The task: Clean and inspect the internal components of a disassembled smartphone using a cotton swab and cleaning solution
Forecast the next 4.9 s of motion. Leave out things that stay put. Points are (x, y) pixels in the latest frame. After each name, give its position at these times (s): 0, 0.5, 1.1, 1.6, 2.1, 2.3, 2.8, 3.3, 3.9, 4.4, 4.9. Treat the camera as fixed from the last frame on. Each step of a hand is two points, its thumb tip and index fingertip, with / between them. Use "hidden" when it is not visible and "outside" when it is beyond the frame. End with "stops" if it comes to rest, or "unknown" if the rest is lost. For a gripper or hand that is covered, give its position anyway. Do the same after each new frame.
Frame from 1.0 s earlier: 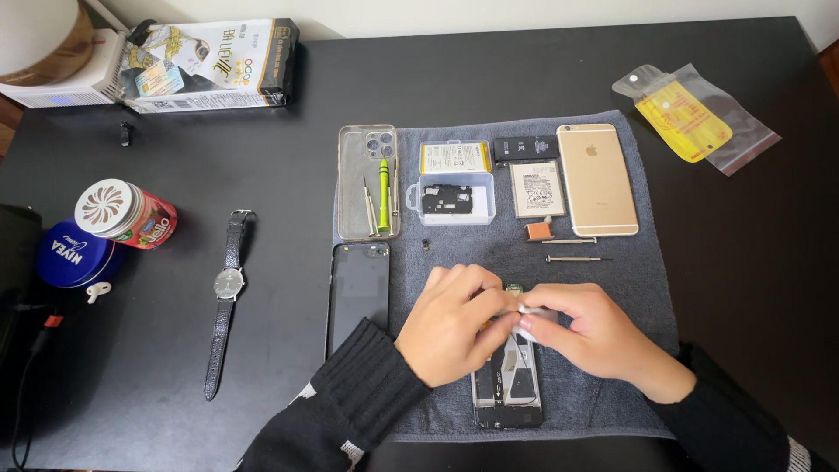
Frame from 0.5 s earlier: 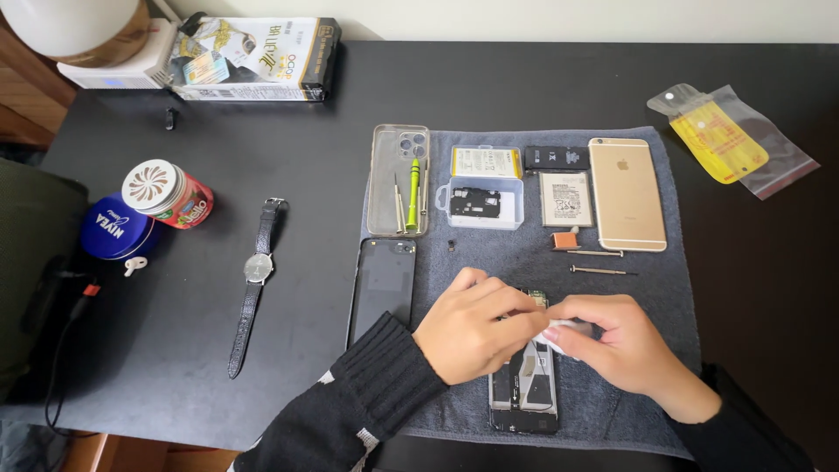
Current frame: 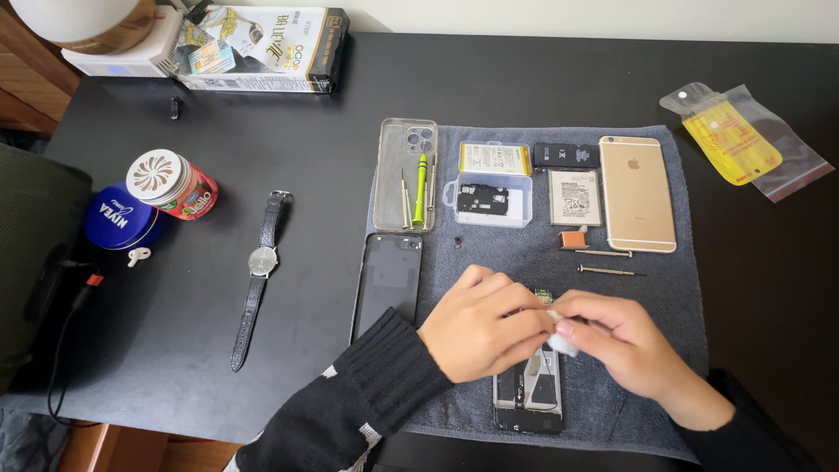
white cleaning wipe: (561, 336) (566, 324) (571, 326) (571, 328) (577, 327) (578, 329) (570, 325) (573, 322) (562, 326) (571, 327) (565, 318)
right hand: (561, 326)/(543, 330) (550, 337)/(546, 333) (550, 339)/(553, 339) (549, 341)/(550, 342) (549, 338)/(558, 340) (552, 339)/(542, 339) (557, 331)/(547, 324) (551, 336)/(553, 324) (555, 332)/(549, 343) (548, 342)/(547, 342) (562, 325)/(540, 327)

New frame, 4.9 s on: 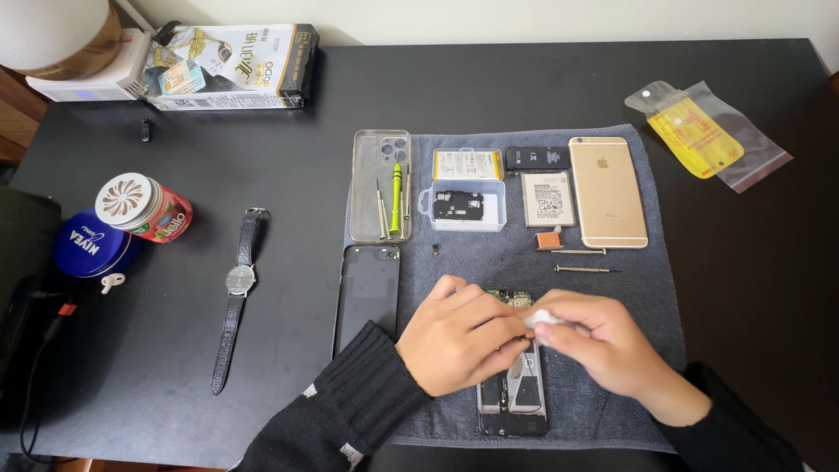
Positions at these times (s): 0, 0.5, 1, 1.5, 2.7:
white cleaning wipe: (541, 319) (545, 333) (545, 322) (537, 327) (562, 317)
right hand: (539, 327)/(518, 329) (532, 342)/(521, 345) (541, 328)/(515, 326) (540, 330)/(530, 323) (536, 324)/(532, 321)

